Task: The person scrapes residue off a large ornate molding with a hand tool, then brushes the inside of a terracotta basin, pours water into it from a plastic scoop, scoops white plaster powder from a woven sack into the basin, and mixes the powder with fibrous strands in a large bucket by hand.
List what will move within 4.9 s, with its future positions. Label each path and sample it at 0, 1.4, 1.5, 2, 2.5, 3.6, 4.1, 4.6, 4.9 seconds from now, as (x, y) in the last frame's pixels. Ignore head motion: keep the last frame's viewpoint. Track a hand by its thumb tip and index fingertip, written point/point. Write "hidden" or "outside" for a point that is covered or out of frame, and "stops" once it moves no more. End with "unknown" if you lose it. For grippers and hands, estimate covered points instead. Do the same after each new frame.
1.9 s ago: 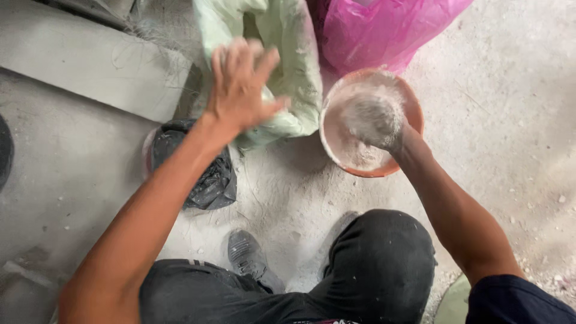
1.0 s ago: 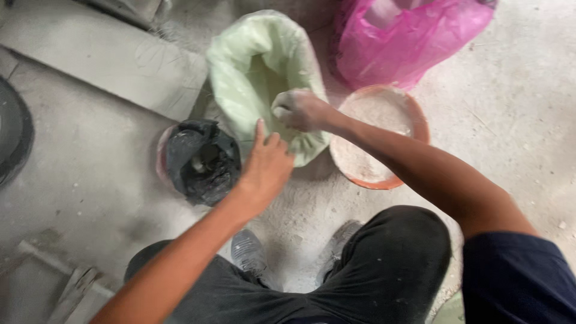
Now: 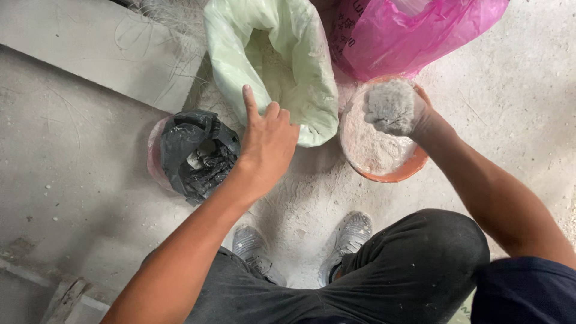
open light green woven sack: (273, 70) (270, 45) stops
left hand: (282, 142)/(283, 134) (348, 150)/(341, 160) (349, 133)/(358, 147) outside/(537, 126) outside/(483, 244) outside outside (528, 293)/(420, 227) (355, 258)/(320, 210)
right hand: (370, 106)/(367, 99) (418, 105)/(416, 93) (481, 87)/(485, 67) (574, 186)/(542, 139) outside outside outside outside outside

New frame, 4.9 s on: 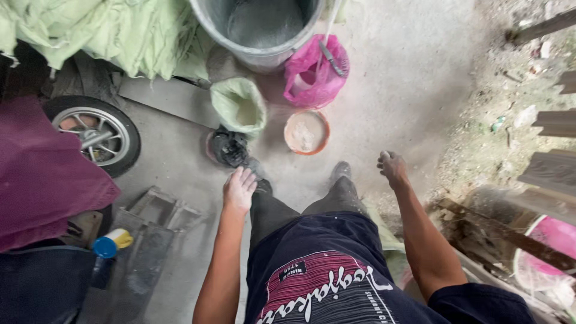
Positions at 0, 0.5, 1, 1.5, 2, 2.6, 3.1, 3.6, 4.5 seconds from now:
bunch of white fibrous strands: (264, 23) (264, 23) (264, 23) (264, 23) outside (264, 8) (265, 7) (271, 15) outside
left hand: (238, 169)/(242, 166) (212, 98)/(220, 98) (210, 42)/(198, 40) (216, 44)/(186, 43) (220, 30)/(195, 18) (218, 19)/(184, 11) (211, 45)/(187, 44) (214, 27)/(187, 20) (218, 51)/(193, 44)
right hand: (381, 153)/(378, 154) (288, 97)/(299, 89) (267, 40)/(274, 38) (263, 43)/(275, 20) outside (272, 26)/outside (268, 11)/outside (271, 22)/outside (264, 21)/outside

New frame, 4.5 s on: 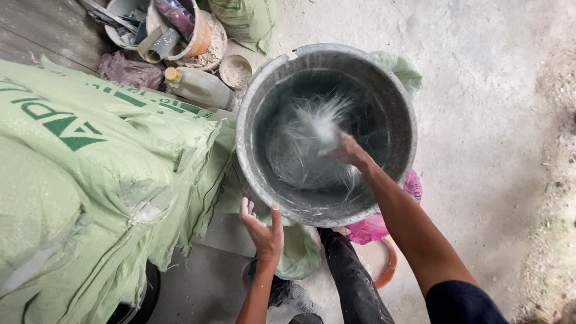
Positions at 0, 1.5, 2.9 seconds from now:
bunch of white fibrous strands: (317, 128) (333, 128) (342, 133)
left hand: (277, 209)/(244, 201) (275, 203)/(244, 195) (262, 236)/(224, 227)
right hand: (320, 152)/(324, 126) (348, 125)/(353, 121) (341, 114)/(345, 93)

